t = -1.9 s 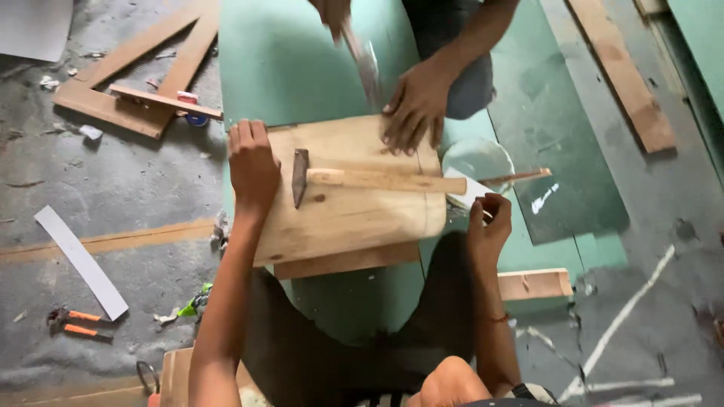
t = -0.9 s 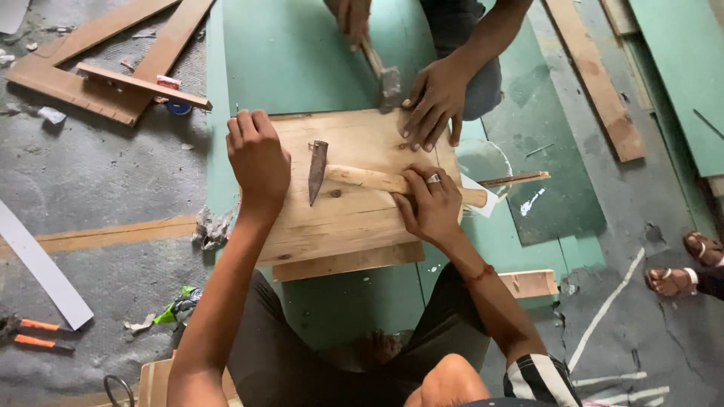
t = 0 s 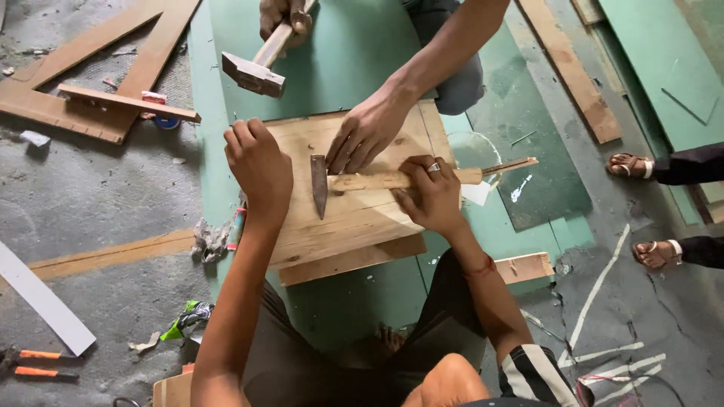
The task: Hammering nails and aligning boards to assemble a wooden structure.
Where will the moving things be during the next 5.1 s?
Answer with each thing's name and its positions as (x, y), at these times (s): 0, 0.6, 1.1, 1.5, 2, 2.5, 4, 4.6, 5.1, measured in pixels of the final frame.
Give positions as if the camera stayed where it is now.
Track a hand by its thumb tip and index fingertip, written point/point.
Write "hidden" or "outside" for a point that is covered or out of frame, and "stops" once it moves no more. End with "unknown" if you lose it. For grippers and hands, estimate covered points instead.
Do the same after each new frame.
wooden-handled hammer: (390, 180) (391, 181) (394, 183) (391, 183) (394, 175) (418, 206) (403, 178) (409, 185) (411, 187)
left hand: (263, 145)/(259, 132) (266, 153)/(261, 140) (242, 137)/(234, 133) (246, 131)/(235, 126) (247, 138)/(233, 127) (258, 132)/(248, 119) (257, 129)/(240, 119) (256, 135)/(241, 129) (260, 135)/(247, 131)
right hand: (395, 190)/(403, 168) (397, 193)/(405, 170) (399, 194)/(408, 172) (400, 196)/(410, 167) (411, 192)/(416, 160) (437, 356)/(447, 357) (401, 196)/(407, 172) (405, 200)/(411, 176) (403, 200)/(410, 178)

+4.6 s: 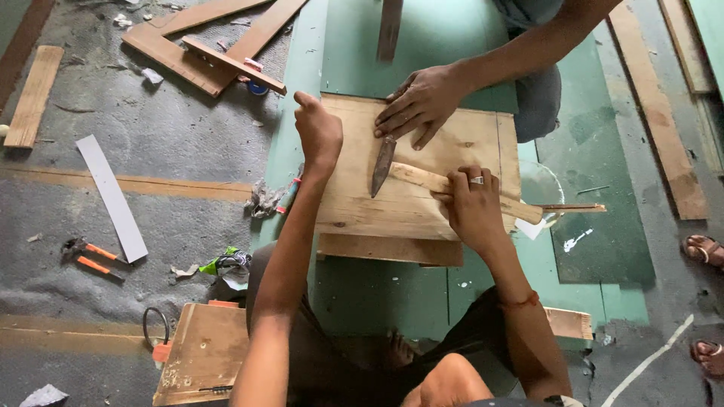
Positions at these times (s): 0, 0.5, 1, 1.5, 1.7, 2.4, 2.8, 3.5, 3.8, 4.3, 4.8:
wooden-handled hammer: (448, 187) (449, 189) (448, 187) (449, 186) (453, 191) (460, 185) (451, 182) (462, 198) (460, 180) (465, 181) (450, 195)
left hand: (319, 112)/(308, 104) (323, 113)/(313, 106) (322, 112)/(312, 105) (325, 109)/(314, 101) (320, 92)/(318, 94) (323, 53)/(324, 55) (318, 61)/(314, 65) (419, 135)/(418, 133) (247, 135)/(245, 135) (225, 243)/(212, 237) (241, 260)/(241, 262)
right hand: (441, 197)/(451, 174) (439, 196)/(450, 176) (442, 198)/(449, 176) (444, 197)/(450, 175) (442, 196)/(451, 179) (447, 189)/(457, 176) (441, 188)/(448, 174) (454, 202)/(466, 186) (450, 184)/(459, 177) (454, 190)/(466, 178) (442, 196)/(453, 182)

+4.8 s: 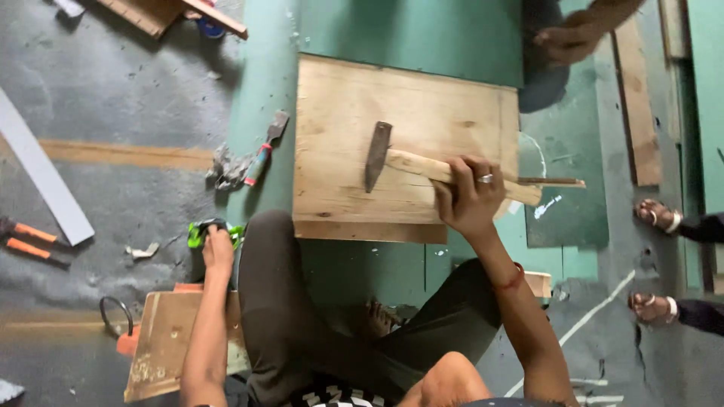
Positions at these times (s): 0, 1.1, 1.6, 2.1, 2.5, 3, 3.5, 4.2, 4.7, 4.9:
wooden-handled hammer: (448, 173) (466, 181) (476, 180) (487, 172) (488, 170) (491, 174) (483, 229) (406, 241) (368, 211) (377, 194)
bunch of small nails: hidden (199, 241) (203, 193) (441, 106) (440, 118) stops
left hand: (225, 235)/(226, 237) (199, 241)/(197, 235) (189, 200)/(194, 199) (430, 101)/(432, 96) (434, 89)/(446, 87) (389, 90)/(395, 89) (345, 117)/(349, 105) outside (199, 184)/(193, 182) (280, 91)/(275, 91)
right hand: (439, 176)/(453, 161) (451, 184)/(466, 169) (452, 185)/(472, 164) (464, 181)/(483, 159) (467, 179)/(486, 156) (466, 181)/(486, 161) (463, 231)/(486, 217) (401, 238)/(401, 238) (406, 182)/(406, 188) (418, 187)/(417, 196)

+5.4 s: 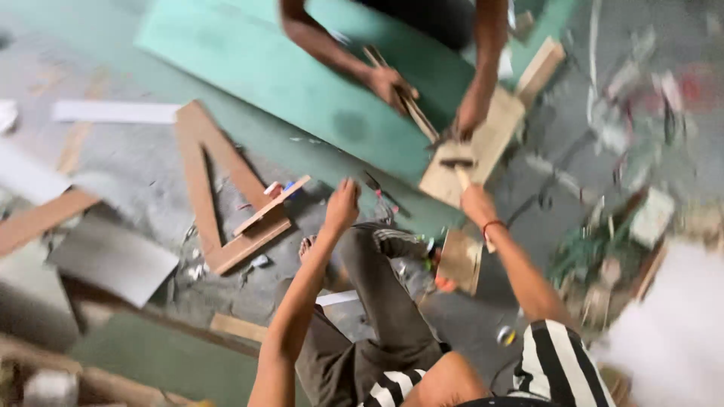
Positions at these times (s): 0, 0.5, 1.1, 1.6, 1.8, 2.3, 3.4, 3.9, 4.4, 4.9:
wooden-handled hammer: (469, 194) (439, 200) (443, 222) stops
left hand: (357, 195)/(357, 189) (329, 146)/(334, 135) (306, 136)/(302, 132) (259, 123)/(251, 125) (257, 124)/(249, 124) (245, 128)/(237, 127) (266, 120)/(263, 119) (313, 168)/(311, 164) (301, 266)/(301, 264) (291, 239)/(297, 237)
right hand: (463, 193)/(467, 196) (420, 197)/(434, 207) (313, 184)/(318, 164) (286, 172)/(297, 159) (271, 159)/(278, 150) (247, 147)/(246, 141) (239, 156)/(241, 145) (369, 279)/(374, 269) (306, 267)/(307, 262) (371, 259)/(379, 257)

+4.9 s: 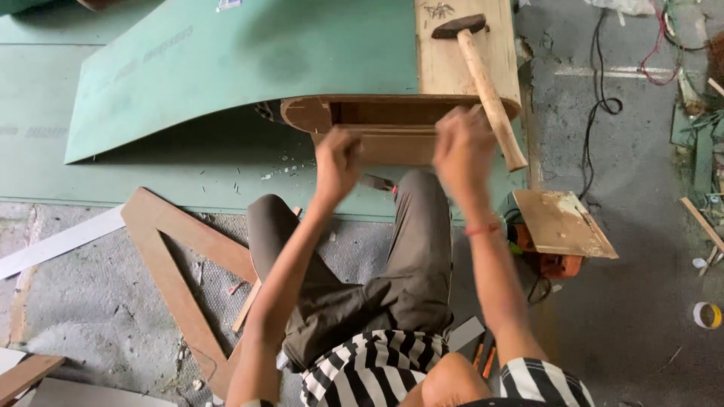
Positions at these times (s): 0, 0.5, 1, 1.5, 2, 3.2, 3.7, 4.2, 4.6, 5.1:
wooden-handled hammer: (489, 93) (484, 85) (488, 84) (489, 85) (493, 160) (431, 114) (436, 118) (435, 99) (435, 94) (435, 121)
left hand: (355, 145)/(360, 137) (358, 80)/(359, 74) (350, 84)/(353, 76) (351, 86)/(349, 72) (349, 83)/(341, 68) (352, 89)/(340, 74) (352, 94)/(346, 73) (343, 98)/(342, 71) (333, 98)/(341, 72) (334, 98)/(341, 73)
right hand: (443, 124)/(449, 118) (479, 99)/(502, 75) (484, 103)/(505, 81) (480, 98)/(503, 83) (482, 172)/(473, 179) (418, 122)/(437, 129) (423, 127)/(442, 131) (420, 107)/(441, 117) (418, 103)/(436, 116) (422, 121)/(438, 129)

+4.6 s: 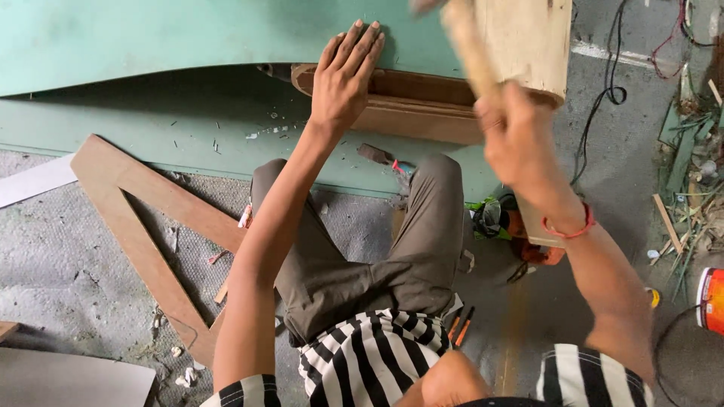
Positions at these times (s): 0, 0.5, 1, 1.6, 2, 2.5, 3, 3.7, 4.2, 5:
wooden-handled hammer: (483, 79) (471, 108) (507, 83) (463, 106) (475, 92) (509, 69) (452, 107) (526, 100) (522, 97) (524, 107)
left hand: (363, 64)/(379, 33) (364, 64)/(379, 34) (367, 64)/(381, 33) (367, 64)/(382, 35) (369, 63)/(382, 33) (371, 64)/(381, 33) (371, 63)/(381, 31) (421, 33)/(415, 22) outside outside
right hand: (482, 96)/(496, 112) (474, 114)/(488, 124) (491, 98)/(495, 118) (469, 117)/(483, 128) (473, 110)/(487, 123) (488, 96)/(495, 112) (459, 117)/(475, 130) (518, 117)/(519, 127) (509, 127)/(518, 130) (513, 125)/(515, 136)

